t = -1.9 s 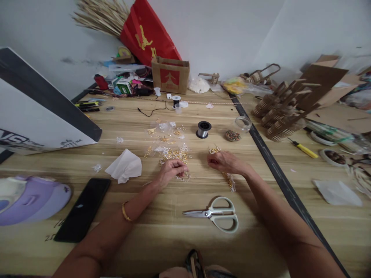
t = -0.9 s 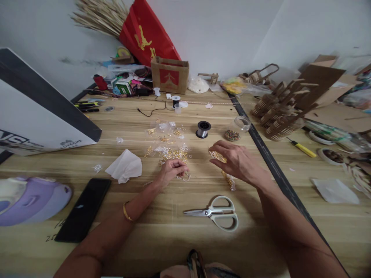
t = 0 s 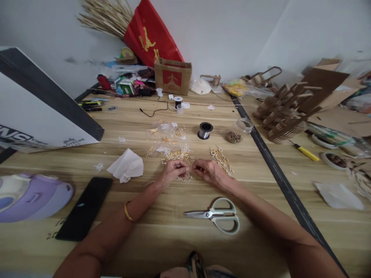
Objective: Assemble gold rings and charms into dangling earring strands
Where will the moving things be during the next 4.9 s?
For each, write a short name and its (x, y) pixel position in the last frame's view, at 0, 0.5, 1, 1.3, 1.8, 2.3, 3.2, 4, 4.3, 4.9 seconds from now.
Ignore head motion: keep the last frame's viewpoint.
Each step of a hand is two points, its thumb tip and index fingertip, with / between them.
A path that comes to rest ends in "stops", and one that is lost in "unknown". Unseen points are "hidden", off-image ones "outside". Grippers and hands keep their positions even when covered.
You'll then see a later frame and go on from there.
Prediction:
left hand: (191, 169)/(189, 170) (192, 170)/(189, 171) (193, 173)/(190, 173) (194, 173)/(191, 173) (193, 171)/(191, 172) (193, 171)/(190, 174) (197, 178)/(195, 180) (194, 178)/(192, 179) (193, 176)/(190, 177) (192, 170)/(189, 172)
right hand: (195, 171)/(194, 173) (195, 167)/(192, 160) (194, 168)/(191, 169) (195, 167)/(193, 169) (194, 168)/(193, 171) (194, 169)/(192, 171) (195, 166)/(193, 167) (196, 167)/(197, 168) (199, 164)/(195, 161) (195, 172)/(192, 171)

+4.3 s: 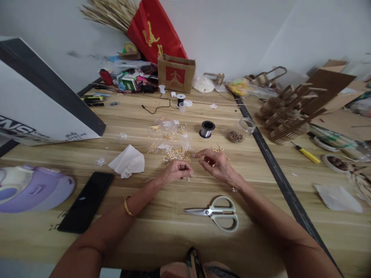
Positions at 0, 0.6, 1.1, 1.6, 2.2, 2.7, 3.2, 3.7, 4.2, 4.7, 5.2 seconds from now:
right hand: (201, 162)/(196, 159) (196, 170)/(193, 169) (196, 168)/(195, 171) (197, 168)/(196, 169) (199, 169)/(195, 170) (196, 168)/(192, 169) (194, 169)/(193, 171) (197, 167)/(195, 168) (195, 169)/(193, 171) (196, 170)/(193, 173) (195, 171)/(192, 173)

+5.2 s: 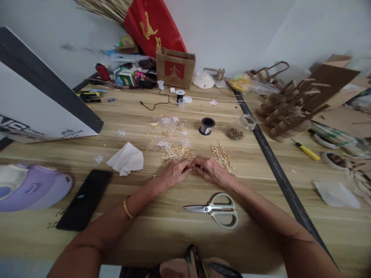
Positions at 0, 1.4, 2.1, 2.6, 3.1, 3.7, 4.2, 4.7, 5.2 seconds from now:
left hand: (190, 169)/(191, 170) (194, 168)/(189, 168) (193, 167)/(191, 170) (192, 165)/(190, 168) (192, 164)/(190, 166) (193, 165)/(191, 166) (190, 164)/(191, 164) stops
right hand: (194, 168)/(192, 171) (192, 167)/(193, 169) (193, 167)/(192, 170) (195, 170)/(191, 171) (192, 171)/(189, 170) (190, 167)/(189, 166) (191, 165)/(190, 167) (193, 164)/(192, 165) (193, 161)/(194, 164)

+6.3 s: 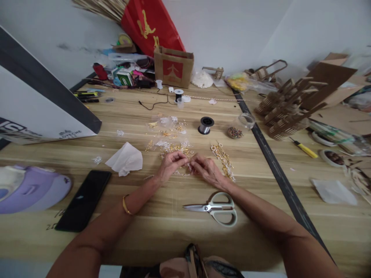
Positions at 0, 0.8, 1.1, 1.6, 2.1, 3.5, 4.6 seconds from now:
left hand: (190, 160)/(187, 161) (191, 162)/(188, 163) (192, 163)/(189, 164) (190, 162)/(186, 162) (189, 166)/(188, 165) (190, 165)/(191, 167) (187, 171)/(192, 170)

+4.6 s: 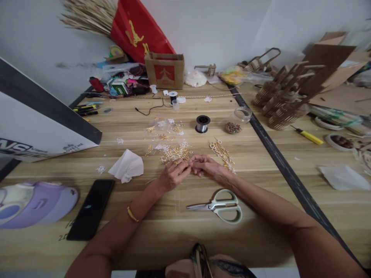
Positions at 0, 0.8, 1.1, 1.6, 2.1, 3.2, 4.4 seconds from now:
left hand: (187, 171)/(191, 170) (187, 171)/(190, 171) (187, 168)/(189, 169) (187, 163)/(187, 164) stops

